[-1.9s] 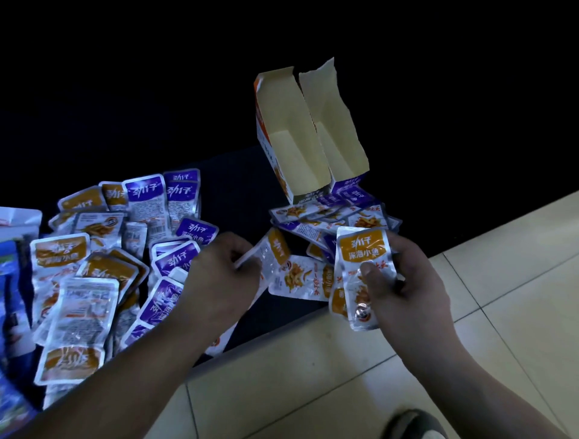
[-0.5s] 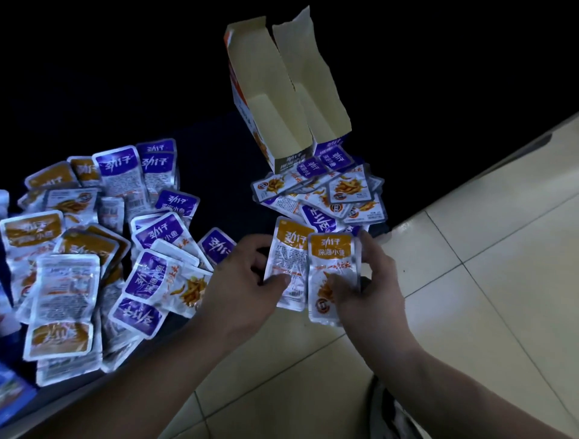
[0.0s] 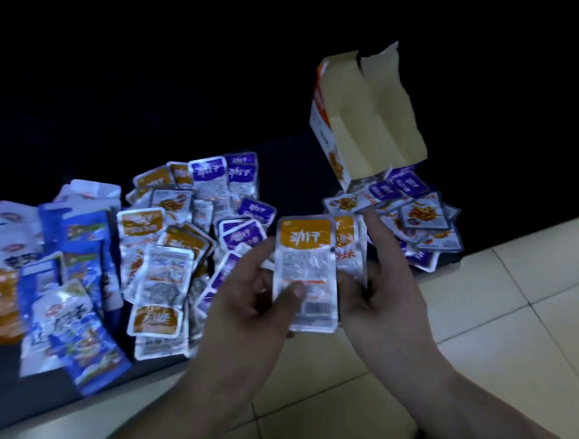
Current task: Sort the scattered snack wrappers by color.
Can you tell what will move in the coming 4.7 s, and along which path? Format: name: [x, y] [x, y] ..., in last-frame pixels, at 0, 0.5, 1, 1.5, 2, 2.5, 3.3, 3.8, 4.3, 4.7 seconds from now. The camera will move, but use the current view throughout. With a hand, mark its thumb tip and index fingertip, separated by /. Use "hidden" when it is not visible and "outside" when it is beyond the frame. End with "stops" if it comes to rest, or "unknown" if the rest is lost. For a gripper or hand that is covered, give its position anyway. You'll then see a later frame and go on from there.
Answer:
stack of orange snack packets: [347, 258] [214, 282] [172, 302] [173, 306] [172, 301] stops
orange snack packet: [306, 273] [208, 273] [173, 296] [173, 301] stops
bunch of purple snack packets: hidden hidden hidden hidden [377, 196] [389, 202] [381, 227] [348, 219] [283, 251] [257, 255]
left hand: [300, 287]/[290, 240] [190, 300]/[153, 244] [156, 318]/[128, 271] [164, 308]/[149, 271] [325, 279]/[318, 243] [369, 246]/[359, 208] [361, 253]/[355, 210] [330, 220]/[329, 210] [273, 262]/[260, 230] [250, 276]/[242, 249]
right hand: [340, 272]/[365, 212] [220, 308]/[211, 230] [160, 303]/[160, 236] [193, 299]/[187, 255] [352, 263]/[352, 242] [392, 259]/[412, 209] [402, 262]/[406, 243] [416, 241]/[423, 203] [332, 248]/[335, 222] [270, 261]/[284, 228]

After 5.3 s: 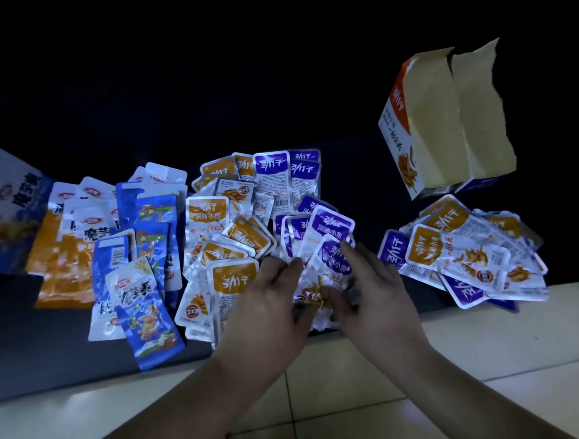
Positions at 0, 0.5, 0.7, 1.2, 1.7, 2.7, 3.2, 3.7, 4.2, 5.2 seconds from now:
bunch of purple snack packets: [324, 262] [334, 262] [350, 241] [331, 234] stops
bunch of orange snack packets: [454, 252] [454, 252] [454, 252] [457, 248] [440, 215] [416, 245] [388, 250] [398, 260] [393, 280] [360, 277]
bunch of purple snack packets: hidden hidden hidden hidden hidden hidden hidden [530, 257] [486, 273] [427, 254]
left hand: [310, 310]/[302, 266] [329, 293]/[317, 254] [379, 301]/[379, 266] [454, 258]/[442, 197] [444, 230]/[435, 210] [442, 268]/[447, 244] [395, 270]/[401, 212] [404, 273]/[419, 228] [407, 286]/[420, 245] [364, 284]/[366, 242]
right hand: [325, 289]/[344, 243] [351, 280]/[356, 248] [405, 281]/[404, 265] [498, 276]/[522, 240] [500, 274]/[545, 215] [456, 260]/[485, 199] [432, 254]/[445, 210] [422, 270]/[438, 223] [468, 300]/[475, 247] [427, 267]/[432, 239]

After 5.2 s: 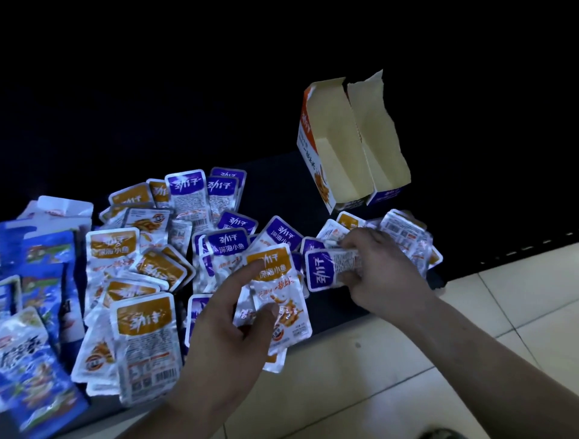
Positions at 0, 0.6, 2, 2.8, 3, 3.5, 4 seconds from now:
bunch of purple snack packets: [244, 252] [244, 252] [244, 252] [246, 275] [259, 282] [262, 270] [254, 273]
bunch of orange snack packets: [279, 297] [312, 290] [133, 221] [139, 216] stops
bunch of purple snack packets: [337, 267] [387, 236] [240, 205] [281, 196] stops
left hand: [275, 305]/[269, 264] [310, 300]/[297, 243] [114, 224]/[76, 183] [225, 256]/[222, 205] [244, 254]/[243, 204] [250, 253]/[240, 201] [225, 325]/[243, 256]
right hand: [344, 278]/[346, 251] [395, 246]/[395, 231] [229, 205]/[245, 182] [235, 274]/[254, 222] [243, 321]/[267, 239] [262, 296]/[274, 226] [255, 318]/[266, 235]

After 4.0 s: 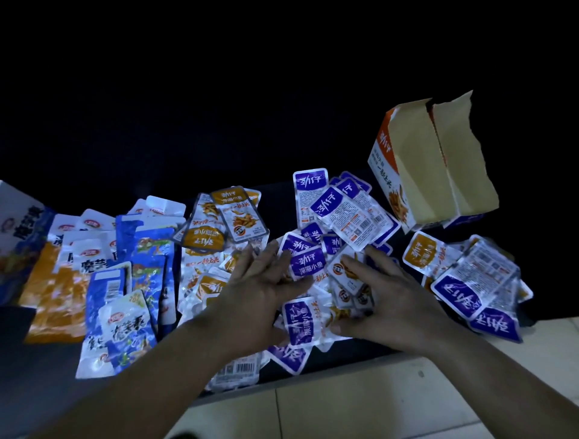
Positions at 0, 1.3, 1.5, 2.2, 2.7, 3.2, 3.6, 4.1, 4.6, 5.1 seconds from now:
bunch of purple snack packets: [330, 285] [338, 288] [340, 285] [346, 287] [357, 274] stops
pair of purple snack packets: [476, 282] [476, 282] [476, 282] [476, 282] [476, 282] [472, 278] [471, 279] [469, 287] [443, 285] [367, 307]
purple snack packet: hidden [304, 240] [310, 240] [322, 221] stops
purple snack packet: hidden hidden hidden hidden [413, 292] [425, 311] [394, 276] [362, 261] stops
left hand: [296, 332]/[318, 267] [278, 292]/[296, 260] [300, 266]/[298, 225] [298, 271]/[298, 249] [347, 314]/[346, 275] [427, 315]/[428, 254] [383, 282]/[396, 221] [469, 311]/[454, 261] [437, 294]/[445, 303] [367, 317]/[361, 285]
right hand: [331, 329]/[341, 249] [336, 320]/[346, 246] [344, 320]/[347, 247] [343, 312]/[358, 249] [390, 300]/[397, 263] [451, 326]/[457, 286] [462, 323]/[465, 289] [511, 325]/[512, 308] [486, 338]/[480, 322] [403, 330]/[419, 289]

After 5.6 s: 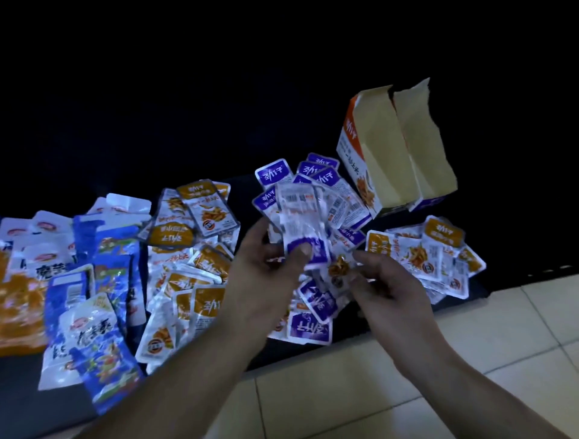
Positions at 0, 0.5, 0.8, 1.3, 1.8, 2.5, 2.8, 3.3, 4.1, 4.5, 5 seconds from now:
pair of purple snack packets: [303, 226] [290, 193] [290, 193] [290, 193] [290, 193] [290, 193] [290, 193] [290, 193] [290, 193] [297, 223] [307, 252]
bunch of orange snack packets: [425, 256] [405, 256] [421, 272] [437, 280] [363, 287] [197, 240] [228, 236] stops
purple snack packet: [338, 270] [338, 270] [338, 270] [338, 270] [338, 270] [338, 270] [306, 236] [327, 244] [332, 252] [347, 268] hidden
open orange cardboard box: [378, 152] [378, 152] [378, 152] [378, 152] [378, 152] [378, 152] [378, 152] [378, 152] [396, 177] [411, 183] [411, 183]
open purple cardboard box: [426, 143] [426, 143] [426, 143] [426, 143] [426, 143] [426, 143] [426, 143] [426, 143] [449, 172] [460, 185] [460, 185]
left hand: [304, 255]/[289, 228] [395, 280]/[400, 255] [420, 277]/[420, 224] [450, 300]/[435, 262] [362, 293]/[360, 267] [174, 242]/[154, 220] [209, 265]/[199, 236] [323, 316]/[326, 265] [352, 281]/[344, 243] [349, 322]/[357, 287] [311, 270]/[324, 228]
right hand: [353, 275]/[351, 258] [412, 297]/[432, 243] [441, 313]/[469, 256] [463, 302]/[483, 278] [384, 313]/[374, 285] [229, 260]/[236, 231] [285, 247]/[285, 237] [353, 263]/[344, 241] [400, 239]/[402, 237] [388, 268]/[383, 255] [336, 289]/[345, 247]

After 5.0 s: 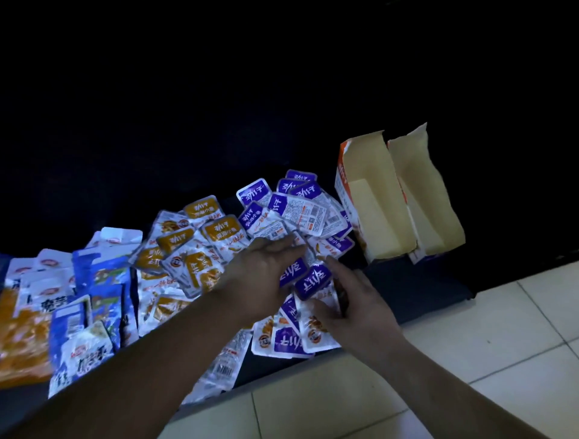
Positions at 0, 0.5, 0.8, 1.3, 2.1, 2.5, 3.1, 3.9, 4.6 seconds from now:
stack of purple snack packets: [316, 303] [291, 241] [300, 268] [381, 265] [379, 279] [342, 294] [376, 297] [351, 285] [368, 296]
purple snack packet: hidden hidden hidden [341, 287] [314, 299] [339, 291] [375, 295] [349, 285] hidden
purple snack packet: hidden hidden hidden hidden hidden hidden [324, 273] [342, 285] [366, 295]
left hand: [290, 285]/[300, 243] [262, 235]/[269, 218] [276, 253]/[275, 230] [292, 271]/[297, 249] [301, 267]/[304, 245] [322, 263]/[303, 244] [322, 266]/[307, 230] [333, 296]/[313, 242] [328, 296]/[323, 256]
right hand: [311, 304]/[320, 261] [296, 247]/[297, 218] [309, 262]/[299, 241] [382, 251]/[377, 233] [383, 264]/[382, 227] [344, 280]/[344, 236] [380, 284]/[388, 232] [361, 256]/[362, 219] [367, 285]/[378, 231]

